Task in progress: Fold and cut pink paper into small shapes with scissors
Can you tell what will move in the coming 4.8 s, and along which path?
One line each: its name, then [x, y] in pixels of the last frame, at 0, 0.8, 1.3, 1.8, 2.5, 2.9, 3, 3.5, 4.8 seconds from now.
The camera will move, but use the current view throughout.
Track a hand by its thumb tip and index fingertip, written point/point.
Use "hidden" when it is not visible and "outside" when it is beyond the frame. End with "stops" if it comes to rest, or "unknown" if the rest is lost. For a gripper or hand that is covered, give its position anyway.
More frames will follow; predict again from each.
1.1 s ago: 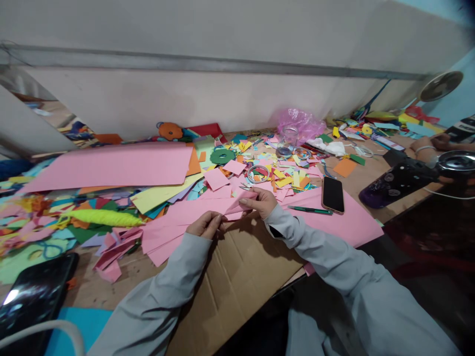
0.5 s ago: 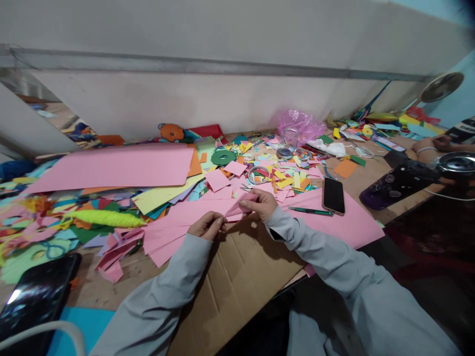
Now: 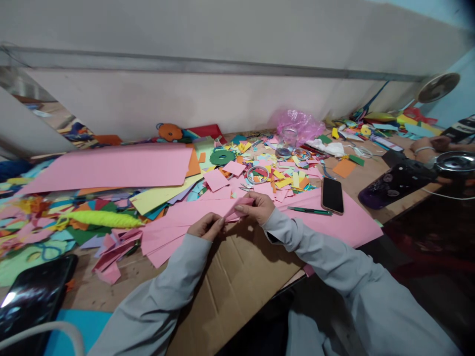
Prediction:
small folded pink paper: [235, 208] [233, 211] [234, 209] [238, 202] [236, 203] [225, 221] [224, 222] [225, 223] [237, 219]
left hand: [226, 217]/[227, 224] [227, 218]/[222, 229] [229, 218]/[227, 225] [222, 216]/[222, 221] [220, 211]/[219, 221] [223, 216]/[221, 220] [221, 215]/[217, 222] [222, 215]/[218, 216] [227, 223]/[226, 231]
right hand: [235, 208]/[241, 208] [243, 194]/[246, 197] [234, 209]/[239, 210] [242, 199]/[247, 199] [239, 203]/[241, 203] [233, 221]/[224, 222] [232, 221]/[226, 219] [230, 223]/[226, 225] [233, 212]/[238, 213]

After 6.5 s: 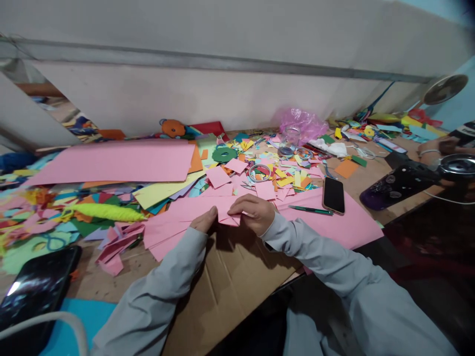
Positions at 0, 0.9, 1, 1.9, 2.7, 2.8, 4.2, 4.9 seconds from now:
right hand: [237, 213]/[230, 216] [231, 219]/[233, 218] [232, 218]/[235, 216] [229, 219]/[234, 222] [228, 223]/[232, 219] [230, 221]/[233, 218] [228, 221]/[236, 217] [228, 230]/[234, 224]

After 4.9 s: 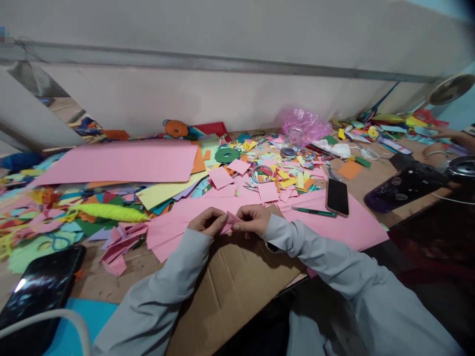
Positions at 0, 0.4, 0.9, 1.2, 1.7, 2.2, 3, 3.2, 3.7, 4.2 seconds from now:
left hand: [229, 215]/[226, 219] [229, 215]/[227, 220] [232, 215]/[229, 223] [225, 212]/[222, 218] [222, 209]/[215, 218] [230, 217]/[221, 225] [229, 216]/[223, 224] [229, 215]/[223, 223] [232, 217]/[227, 226] [230, 216]/[230, 225]
right hand: [231, 231]/[237, 226] [230, 228]/[238, 224] [229, 225]/[238, 224] [228, 224]/[238, 228] [236, 222]/[232, 217] [238, 233]/[227, 234] [231, 231]/[231, 227] [231, 229]/[230, 222] [228, 228]/[235, 221] [233, 220]/[236, 220]

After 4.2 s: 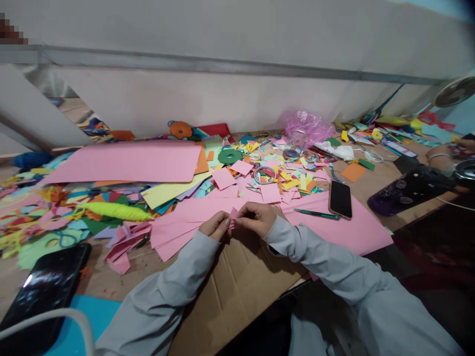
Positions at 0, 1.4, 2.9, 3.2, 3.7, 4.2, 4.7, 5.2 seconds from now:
right hand: [235, 221]/[238, 221] [235, 221]/[240, 218] [237, 221]/[241, 221] [239, 212]/[241, 212] [237, 216]/[241, 214] [239, 215]/[243, 216] stops

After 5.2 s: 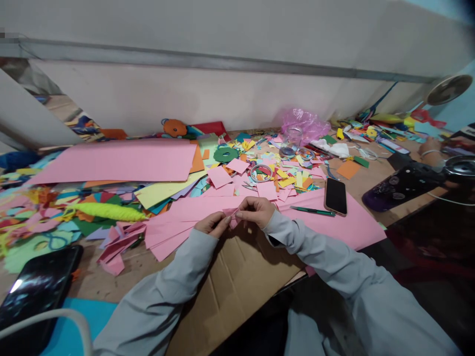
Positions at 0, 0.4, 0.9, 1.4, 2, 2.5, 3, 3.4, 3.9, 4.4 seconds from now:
left hand: [232, 217]/[230, 227] [228, 214]/[222, 224] [230, 215]/[230, 224] [232, 219]/[237, 219] [232, 216]/[233, 222] [229, 213]/[227, 223] [234, 219]/[233, 225] [234, 217]/[233, 220] [234, 218]/[229, 216] [230, 212]/[229, 216]
right hand: [234, 215]/[240, 214] [236, 211]/[232, 206] [233, 219]/[235, 216] [234, 214]/[240, 209] [233, 216]/[238, 215] [230, 219]/[235, 222] [233, 209]/[239, 215] stops

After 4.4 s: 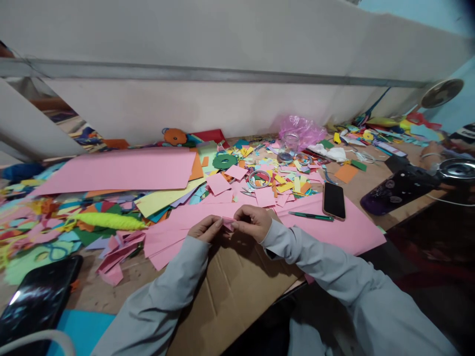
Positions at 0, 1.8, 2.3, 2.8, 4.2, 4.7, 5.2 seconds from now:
small metal scissors: [247, 190] [253, 193] [244, 207] [242, 218] stops
right hand: [233, 224]/[236, 225] [251, 195]/[260, 193] [246, 214]/[242, 207] [245, 222]/[241, 216] [242, 225]/[238, 219] stops

